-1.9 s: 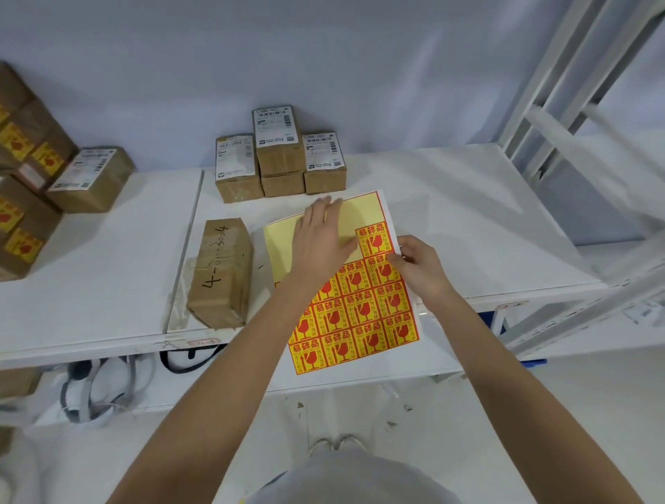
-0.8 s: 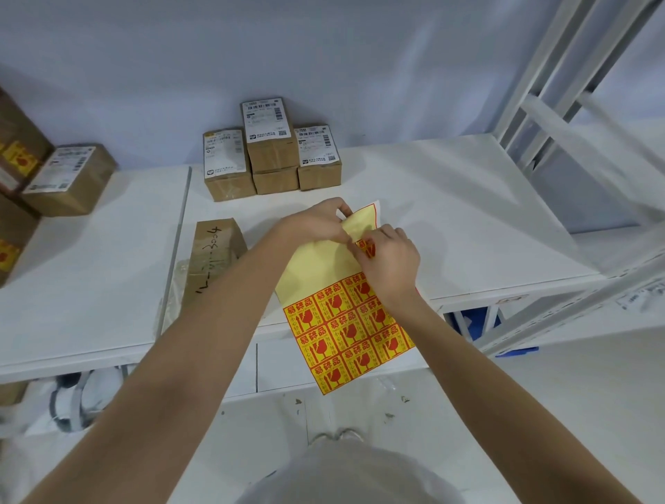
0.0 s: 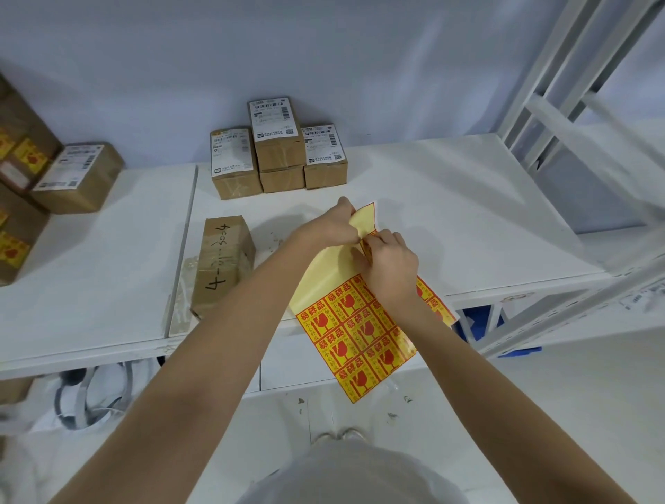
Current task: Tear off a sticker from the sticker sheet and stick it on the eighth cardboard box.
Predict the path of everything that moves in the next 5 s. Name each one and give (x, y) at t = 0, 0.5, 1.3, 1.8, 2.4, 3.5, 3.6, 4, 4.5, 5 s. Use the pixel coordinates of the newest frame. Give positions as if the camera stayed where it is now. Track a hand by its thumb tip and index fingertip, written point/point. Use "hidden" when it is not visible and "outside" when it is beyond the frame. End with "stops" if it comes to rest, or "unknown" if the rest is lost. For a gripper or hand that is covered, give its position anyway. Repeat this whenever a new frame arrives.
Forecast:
yellow sheet of fragile stickers: (355, 301) (361, 301) (355, 305) (347, 297) (340, 289) (339, 272) stops
red and yellow fragile sticker: (368, 243) (373, 242) (380, 247) (385, 251) (401, 246) (381, 249) (374, 254) (360, 259) (294, 262) (217, 233)
left hand: (355, 239)/(352, 217) (356, 247)/(361, 208) (359, 260)/(357, 234) (362, 266)/(358, 243) (365, 265)/(360, 235) (381, 261)/(375, 254) (368, 258)/(370, 260) (346, 259)/(350, 256) (272, 262)/(281, 258) (195, 225)/(188, 216)
right hand: (359, 252)/(368, 251) (362, 248)/(365, 245) (364, 248)/(362, 255) (377, 244)/(374, 254) (415, 238)/(412, 239) (379, 248)/(376, 252) (380, 246)/(378, 252) (371, 254)/(371, 248) (307, 256)/(303, 247) (228, 230)/(230, 222)

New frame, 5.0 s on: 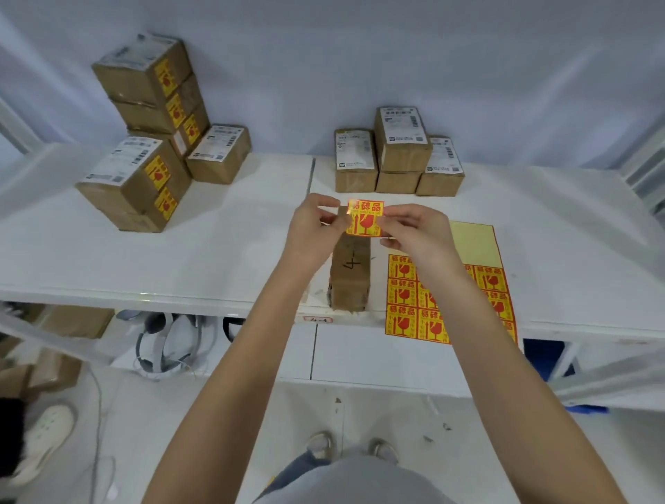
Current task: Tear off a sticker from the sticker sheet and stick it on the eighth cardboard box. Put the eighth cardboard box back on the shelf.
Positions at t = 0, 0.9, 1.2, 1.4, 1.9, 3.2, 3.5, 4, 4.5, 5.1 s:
red and yellow fragile sticker: (365, 218) (351, 242) (351, 241) (349, 241) (352, 241) (352, 242) (350, 242) (347, 242) (348, 244) (355, 234)
cardboard box with handwritten numbers: (350, 262) (350, 262) (350, 262) (350, 262) (350, 262) (350, 262) (350, 262) (350, 262) (349, 259) (348, 248)
left hand: (348, 208)/(339, 199) (336, 231)/(332, 225) (336, 231)/(332, 224) (338, 233)/(331, 226) (339, 231)/(332, 224) (346, 247)/(343, 220) (344, 250)/(341, 220) (344, 247)/(336, 216) (341, 245)/(323, 224) (342, 242)/(322, 225)
right hand: (377, 218)/(379, 211) (359, 234)/(372, 226) (358, 236)/(375, 230) (356, 236)/(373, 231) (359, 237)/(377, 233) (363, 248)/(365, 220) (334, 252)/(347, 222) (349, 253)/(362, 223) (356, 259)/(374, 232) (366, 249)/(354, 241)

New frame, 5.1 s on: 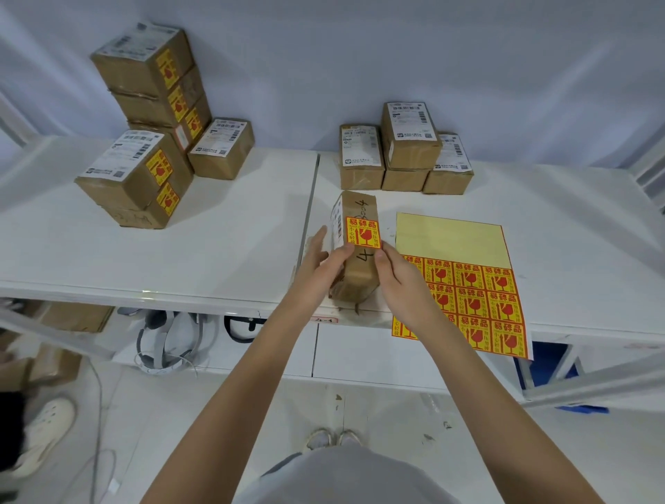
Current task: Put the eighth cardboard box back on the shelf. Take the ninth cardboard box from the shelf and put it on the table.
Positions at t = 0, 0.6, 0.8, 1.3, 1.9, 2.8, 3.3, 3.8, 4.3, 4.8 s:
red and yellow fragile sticker: (364, 233) (312, 206) (287, 203) (243, 143) hidden hidden (232, 134) (233, 129) stops
cardboard box with handwritten numbers: (355, 247) (297, 219) (270, 216) (220, 145) (213, 134) (210, 136) (211, 131) (212, 119) stops
cardboard box with yellow-cornered shipping label: (362, 156) (362, 156) (362, 156) (362, 156) (352, 156) (355, 165) (344, 161) (316, 171) (303, 183) (313, 217)
left hand: (351, 241)/(328, 223) (306, 216)/(274, 209) (280, 213)/(250, 207) (243, 159)/(200, 135) (235, 150)/(196, 124) (236, 141)/(220, 115) (219, 163)/(215, 118) (216, 148)/(216, 108) (295, 185)/(286, 171) (293, 218)/(284, 198)
right hand: (376, 248)/(362, 240) (335, 211)/(342, 234) (306, 204)/(312, 220) (316, 167)/(331, 150) (329, 173)/(347, 163) (322, 167)/(360, 154) (310, 160)/(349, 140) (284, 171)/(319, 149) (281, 186)/(310, 165) (326, 227)/(354, 218)

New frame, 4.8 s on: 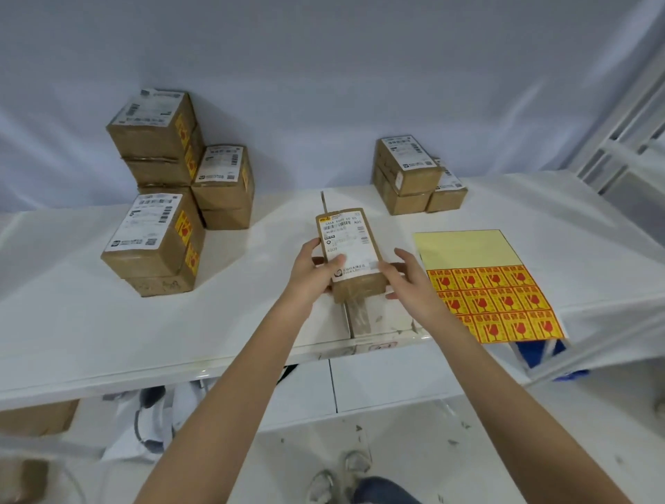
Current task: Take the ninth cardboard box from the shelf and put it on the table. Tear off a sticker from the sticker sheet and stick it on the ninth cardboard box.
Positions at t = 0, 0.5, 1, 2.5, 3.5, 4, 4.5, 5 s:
cardboard box with yellow-cornered shipping label: (351, 253) (377, 270) (415, 270) (406, 268) (405, 278) stops
left hand: (343, 256)/(324, 238) (390, 260)/(372, 242) (426, 266)/(420, 252) (415, 265)/(397, 268) (411, 262)/(405, 261) (406, 265)/(400, 258) (425, 282)/(405, 267) (421, 282)/(400, 263)
right hand: (378, 260)/(393, 247) (404, 277)/(407, 265) (428, 294)/(444, 271) (453, 274)/(441, 274) (426, 287)/(424, 255) (426, 287)/(424, 257) (425, 287)/(423, 255) (482, 310)/(480, 286)

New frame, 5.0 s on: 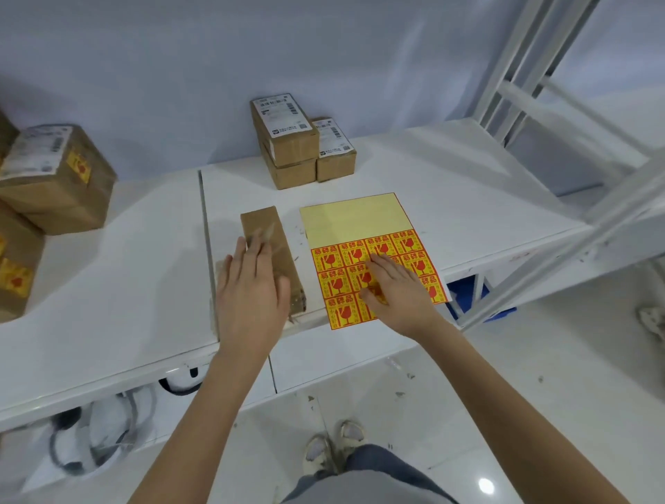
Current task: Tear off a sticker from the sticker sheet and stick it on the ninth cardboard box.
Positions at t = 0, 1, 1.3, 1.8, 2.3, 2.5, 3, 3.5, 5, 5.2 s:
yellow sheet of fragile stickers: (370, 256) (416, 250) (414, 251) (425, 249) (423, 252) (421, 253) (416, 247) (415, 238) (409, 248) (410, 248)
red and yellow fragile sticker: (327, 258) (327, 258) (327, 258) (327, 258) (355, 267) (355, 269) (359, 264) (359, 264) (366, 263) (369, 264)
left hand: (274, 271)/(263, 248) (373, 270)/(367, 253) (357, 252)/(331, 242) (357, 237)/(364, 242) (365, 244)/(368, 238) (363, 247)/(369, 239) (369, 247)/(365, 237) (379, 244)/(380, 239) (381, 258)/(364, 246) (382, 256)/(365, 236)
right hand: (361, 285)/(365, 257) (391, 278)/(382, 254) (389, 279)/(380, 255) (382, 253)/(386, 250) (365, 236)/(372, 262) (363, 238)/(369, 261) (373, 237)/(376, 255) (377, 239)/(385, 255) (397, 253)/(397, 266) (401, 256)/(402, 268)

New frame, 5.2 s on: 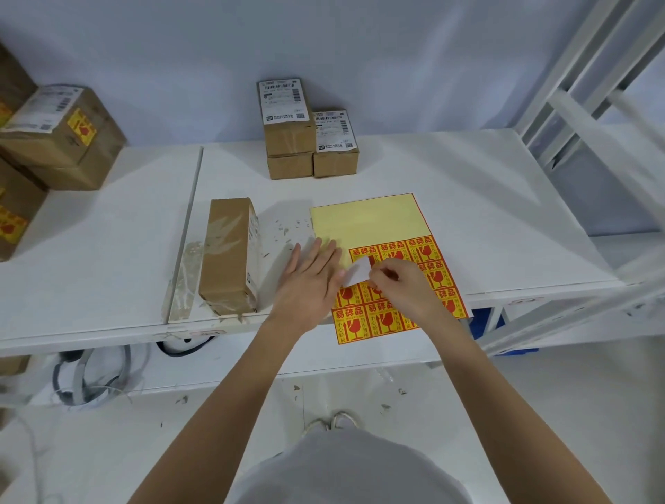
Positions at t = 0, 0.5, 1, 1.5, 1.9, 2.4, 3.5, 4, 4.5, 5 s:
red and yellow fragile sticker: (359, 271) (374, 255) (333, 249) (281, 265) (203, 224) (190, 210) (209, 243) stops
left hand: (344, 270)/(341, 243) (344, 263)/(344, 225) (333, 261)/(322, 255) (270, 250)/(269, 254) (198, 204)/(204, 209) (200, 198)/(203, 197) (212, 229)/(199, 219) (211, 232)/(197, 231) (212, 233)/(199, 232) (215, 234)/(218, 217)
right hand: (371, 274)/(371, 287) (382, 257)/(375, 269) (340, 248)/(336, 259) (292, 252)/(295, 245) (242, 218)/(242, 216) (229, 194)/(225, 198) (239, 231)/(260, 224) (238, 232)/(261, 225) (236, 231)/(257, 225) (237, 231)/(256, 226)

